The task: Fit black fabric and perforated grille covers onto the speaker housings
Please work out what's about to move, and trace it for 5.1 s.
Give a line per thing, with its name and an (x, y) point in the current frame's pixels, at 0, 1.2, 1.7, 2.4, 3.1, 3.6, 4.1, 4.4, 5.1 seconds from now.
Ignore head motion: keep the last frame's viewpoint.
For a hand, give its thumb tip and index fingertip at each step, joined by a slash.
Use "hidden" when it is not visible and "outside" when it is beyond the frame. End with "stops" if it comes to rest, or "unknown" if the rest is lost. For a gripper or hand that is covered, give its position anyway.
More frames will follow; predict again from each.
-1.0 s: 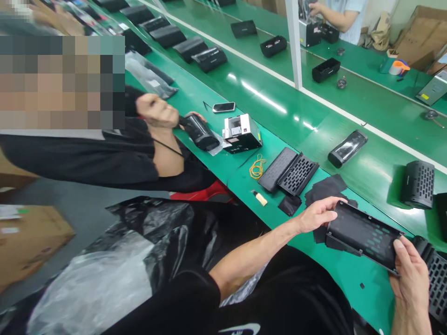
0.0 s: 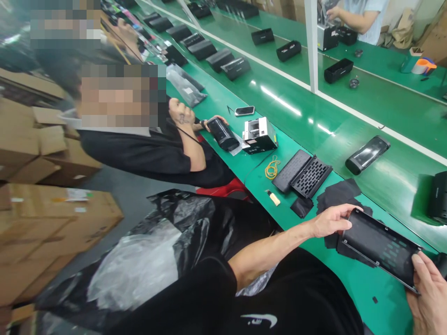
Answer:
black speaker housing: (367, 154) (367, 154) (367, 154) (375, 154) (382, 226) (360, 226) (366, 212) (386, 234) (379, 230)
fabric-lined perforated grille cover: (381, 247) (380, 247) (363, 250) (327, 202) (356, 207) hidden hidden hidden hidden
left hand: (356, 230)/(364, 211) (353, 231)/(362, 213) (351, 204)/(361, 231) (322, 182)/(346, 201) (343, 187)/(370, 201) (360, 196)/(382, 210) (371, 193)/(380, 183) (366, 206)/(383, 157) (346, 210)/(359, 200)
right hand: (408, 254)/(411, 253) (410, 258)/(416, 258) (388, 243)/(387, 238) (379, 157)/(375, 160) (398, 232)/(426, 203) (370, 226)/(410, 193) (369, 233)/(438, 217) (406, 257)/outside (373, 247)/(400, 215)

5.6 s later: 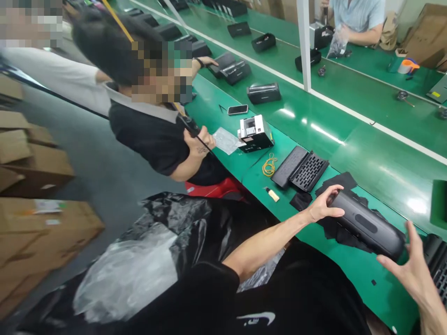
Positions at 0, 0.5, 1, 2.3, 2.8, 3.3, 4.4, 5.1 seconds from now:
black speaker housing: (366, 224) (372, 227) (367, 222) (363, 240) (389, 180) (412, 173) stops
fabric-lined perforated grille cover: hidden hidden hidden (355, 246) (393, 179) (416, 172) stops
black perforated grille cover: hidden hidden outside outside outside outside outside (340, 225)
left hand: (346, 215)/(345, 188) (347, 221)/(349, 193) (344, 209)/(343, 193) (349, 220)/(349, 202) unknown
right hand: (374, 247)/(400, 219) (380, 256)/(401, 235) (381, 243)/(388, 229) (369, 270)/(380, 255) (400, 198)/(390, 196) unknown

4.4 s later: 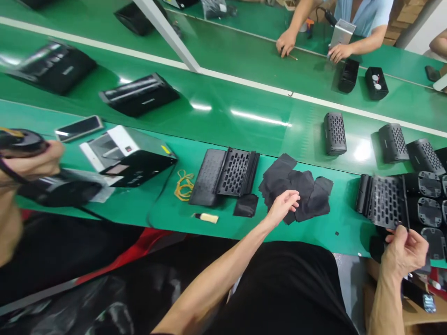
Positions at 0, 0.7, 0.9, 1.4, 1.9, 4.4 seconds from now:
black perforated grille cover: (386, 201) (294, 210) (298, 208) (305, 213) (305, 205) (318, 210)
black fabric piece: hidden (318, 209) (331, 192) (312, 208) (305, 209) (318, 210)
left hand: (298, 194)/(298, 193) (289, 197)/(287, 198) (293, 198)/(293, 194) (306, 206)/(305, 208) (294, 205)/(294, 202) (290, 196)/(288, 194)
right hand: (393, 224)/(398, 228) (321, 198)/(324, 200) (336, 196)/(337, 199) (322, 207)/(317, 205) (316, 214)/(319, 215) (338, 207)/(346, 206)

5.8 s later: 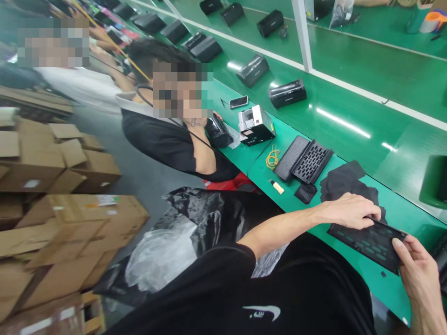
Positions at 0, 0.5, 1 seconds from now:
black perforated grille cover: (367, 240) (369, 230) (365, 233)
black fabric piece: (367, 241) (369, 231) (365, 234)
left hand: (373, 224)/(377, 224) (351, 214)/(353, 206) (346, 211)/(350, 206)

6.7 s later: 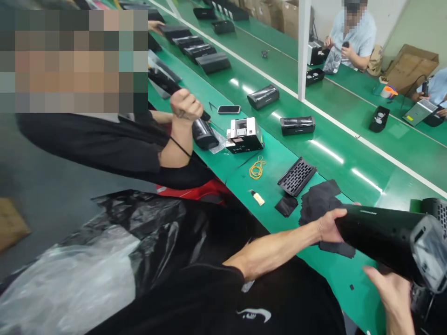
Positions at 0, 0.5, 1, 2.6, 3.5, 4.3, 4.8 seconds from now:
black speaker housing: (388, 242) (365, 249) (372, 253) (398, 188) stops
black perforated grille cover: hidden hidden hidden (412, 274) (344, 219) (337, 221) (337, 221)
black fabric piece: hidden hidden hidden hidden hidden (332, 256) (362, 265)
left hand: (346, 213)/(362, 209) (344, 250)/(353, 210) (346, 235)/(350, 210) unknown
right hand: (374, 260)/(395, 238) (369, 272)/(391, 241) (377, 279)/(394, 265) (378, 226)/(374, 232) (347, 243)/(347, 245) (338, 259)/(336, 266) (384, 274)/(378, 275)

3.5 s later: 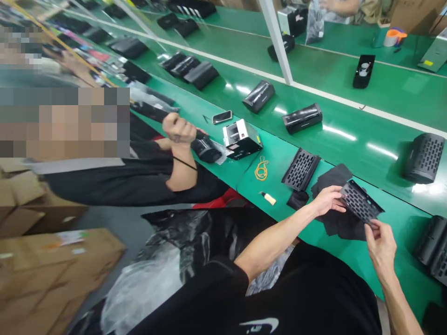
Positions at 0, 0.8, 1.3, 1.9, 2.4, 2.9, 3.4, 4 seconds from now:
black fabric piece: hidden (354, 240) (388, 247) (376, 255) (360, 238) (356, 230) (356, 220) (355, 210)
left hand: (345, 195)/(346, 192) (355, 240)/(347, 240) (337, 234)/(334, 236) (376, 251)/(384, 231) (353, 206)/(346, 223) (348, 205)/(338, 216) (345, 204)/(339, 213) (341, 217)/(341, 209)
right hand: (367, 228)/(369, 227) (361, 243)/(360, 248) (414, 256)/(408, 256) (379, 235)/(373, 239) (375, 235)/(370, 237) (372, 229)/(369, 230) (373, 222)/(375, 228) (366, 229)/(369, 221)

